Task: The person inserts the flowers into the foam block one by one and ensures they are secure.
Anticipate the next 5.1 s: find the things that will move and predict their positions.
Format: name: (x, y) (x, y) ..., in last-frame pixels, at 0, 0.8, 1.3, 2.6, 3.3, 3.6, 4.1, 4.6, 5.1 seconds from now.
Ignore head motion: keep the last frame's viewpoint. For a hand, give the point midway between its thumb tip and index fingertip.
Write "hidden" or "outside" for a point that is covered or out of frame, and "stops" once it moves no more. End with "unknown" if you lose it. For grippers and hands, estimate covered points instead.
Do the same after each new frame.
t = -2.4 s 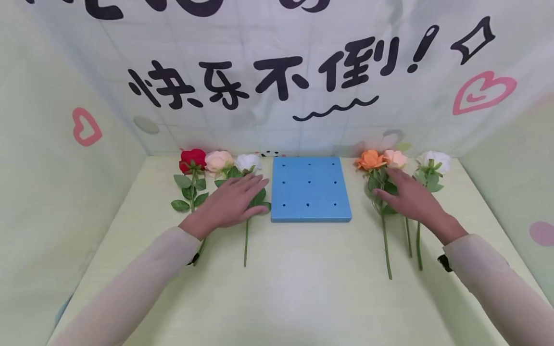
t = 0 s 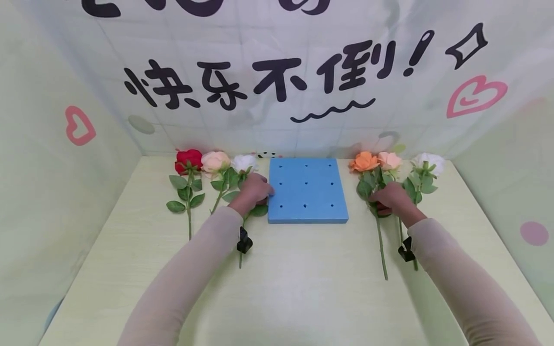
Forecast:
orange rose: (375, 194) (378, 181) (385, 157) (396, 118) (387, 116) (385, 117) (387, 118) (380, 115) (378, 114)
right hand: (361, 200) (364, 186) (372, 163) (376, 121) (367, 118) (363, 119) (366, 117) (360, 120) (357, 121)

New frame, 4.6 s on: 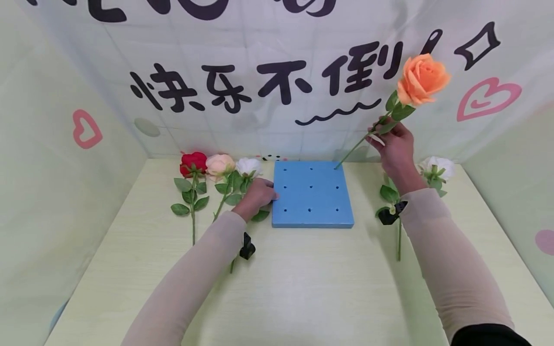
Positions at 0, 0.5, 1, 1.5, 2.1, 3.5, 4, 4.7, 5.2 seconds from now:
pale pink rose: (397, 201) (397, 201) (397, 201) (397, 201) (397, 201) (397, 201) (397, 199) (402, 195) (408, 185)
right hand: (366, 122) (363, 123) (372, 123) (389, 128) (401, 150) (389, 189) (383, 194) (390, 191) (398, 181)

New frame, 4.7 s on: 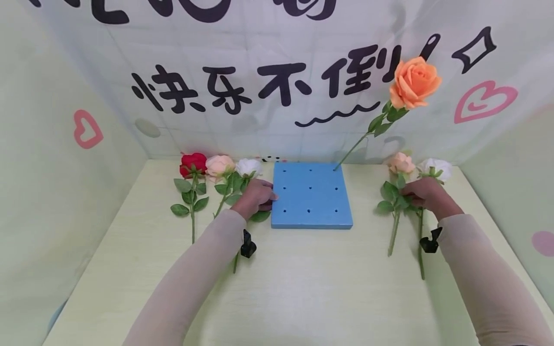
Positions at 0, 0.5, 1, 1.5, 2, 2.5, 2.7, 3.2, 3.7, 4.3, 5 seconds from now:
pale pink rose: (400, 196) (407, 186) (416, 180) (418, 174) (418, 165) (420, 161) (419, 158) (409, 155) (400, 152) (388, 150) (378, 153)
right hand: (388, 193) (397, 183) (402, 176) (405, 166) (406, 155) (407, 152) (405, 150) (396, 148) (387, 149) (375, 147) (363, 150)

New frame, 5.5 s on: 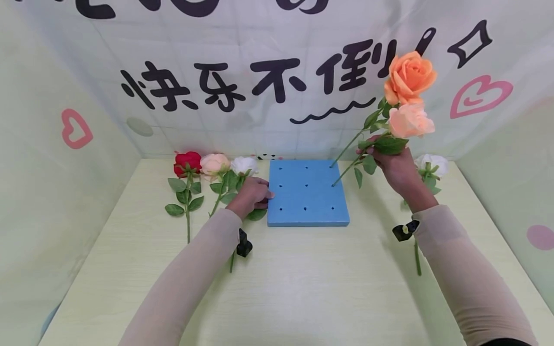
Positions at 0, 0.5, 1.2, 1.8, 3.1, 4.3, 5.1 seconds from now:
right hand: (356, 147) (356, 148) (370, 147) (401, 149) (415, 180) (407, 194) (416, 186)

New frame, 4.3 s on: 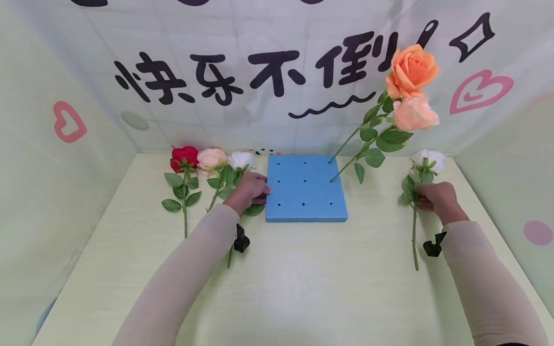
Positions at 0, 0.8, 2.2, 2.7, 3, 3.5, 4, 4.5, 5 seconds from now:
white rose: (416, 195) (427, 191) (438, 159) (438, 159) (434, 158) (427, 156) (415, 155) (407, 154) (391, 158)
right hand: (405, 190) (415, 182) (426, 151) (426, 150) unknown

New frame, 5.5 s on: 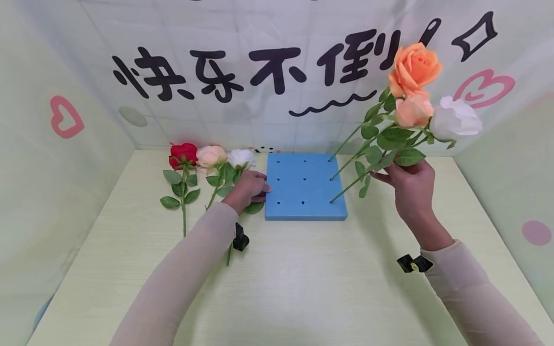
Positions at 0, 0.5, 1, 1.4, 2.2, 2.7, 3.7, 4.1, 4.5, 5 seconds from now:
white rose: (236, 194) (236, 194) (236, 194) (236, 194) (236, 194) (236, 194) (236, 194) (236, 197) (239, 195) (241, 183)
left hand: (260, 182) (260, 182) (251, 173) (230, 176) (217, 192) (222, 198) (225, 198) (222, 198) (223, 196) (230, 185)
right hand: (374, 151) (379, 159) (382, 166) (375, 172) (366, 181) (353, 189) (333, 202) stops

